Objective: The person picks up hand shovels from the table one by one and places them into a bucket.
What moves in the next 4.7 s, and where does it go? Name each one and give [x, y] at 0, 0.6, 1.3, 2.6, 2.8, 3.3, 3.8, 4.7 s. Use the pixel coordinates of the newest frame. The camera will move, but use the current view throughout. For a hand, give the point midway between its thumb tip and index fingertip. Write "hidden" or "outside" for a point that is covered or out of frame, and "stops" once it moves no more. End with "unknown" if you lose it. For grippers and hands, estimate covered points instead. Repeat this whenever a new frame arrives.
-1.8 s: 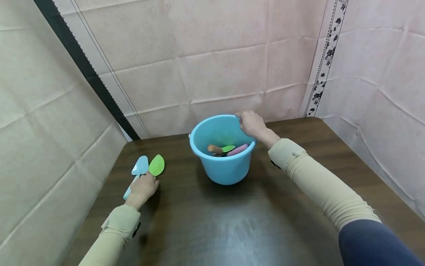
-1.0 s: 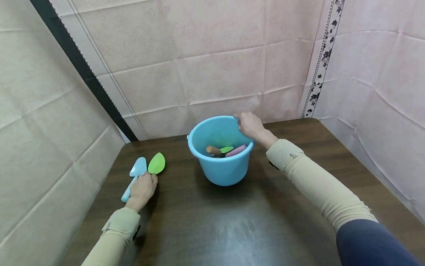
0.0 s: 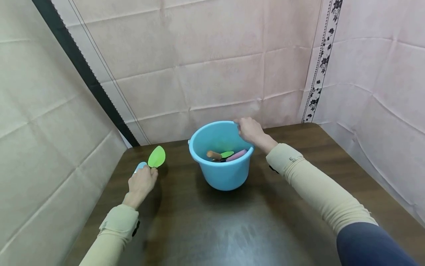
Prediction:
green trowel with wooden handle: [155, 162] [156, 157] [159, 152] [179, 133] [185, 131] [201, 133] [208, 136] [220, 147]
left hand: [149, 174] [150, 170] [153, 164] [170, 146] [176, 144] [189, 144] [195, 145] [206, 148]

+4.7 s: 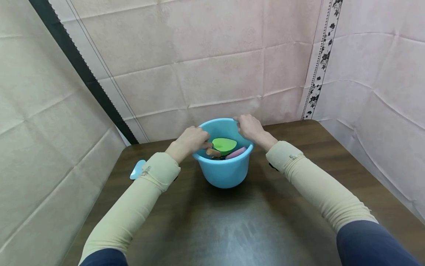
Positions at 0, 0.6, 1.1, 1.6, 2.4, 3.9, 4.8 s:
light blue plastic shovel: [136, 174] [136, 174] [136, 174] [137, 175] [138, 175] [145, 168] [151, 161]
left hand: [205, 145] [207, 145] [205, 138] [158, 137] [134, 182] [140, 179] [145, 172]

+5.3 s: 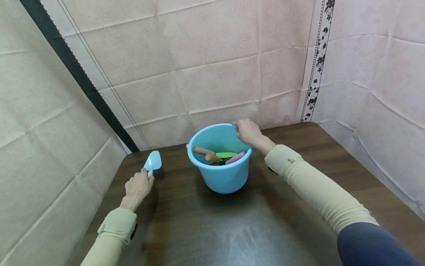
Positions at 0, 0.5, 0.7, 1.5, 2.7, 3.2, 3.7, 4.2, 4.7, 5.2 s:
light blue plastic shovel: [151, 167] [153, 164] [155, 163] [158, 159] [162, 153] [163, 149] [165, 144] [172, 139] [184, 132] [200, 133]
left hand: [146, 178] [148, 175] [150, 174] [153, 170] [156, 165] [157, 161] [159, 156] [165, 150] [178, 143] [193, 143]

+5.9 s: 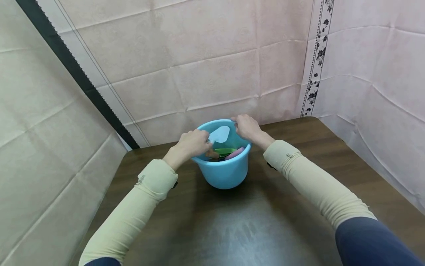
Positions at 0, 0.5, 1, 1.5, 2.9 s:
light blue plastic shovel: [214, 137] [223, 140] [228, 143] [231, 146] [231, 147]
left hand: [205, 144] [214, 147] [221, 149] [226, 151] [228, 152]

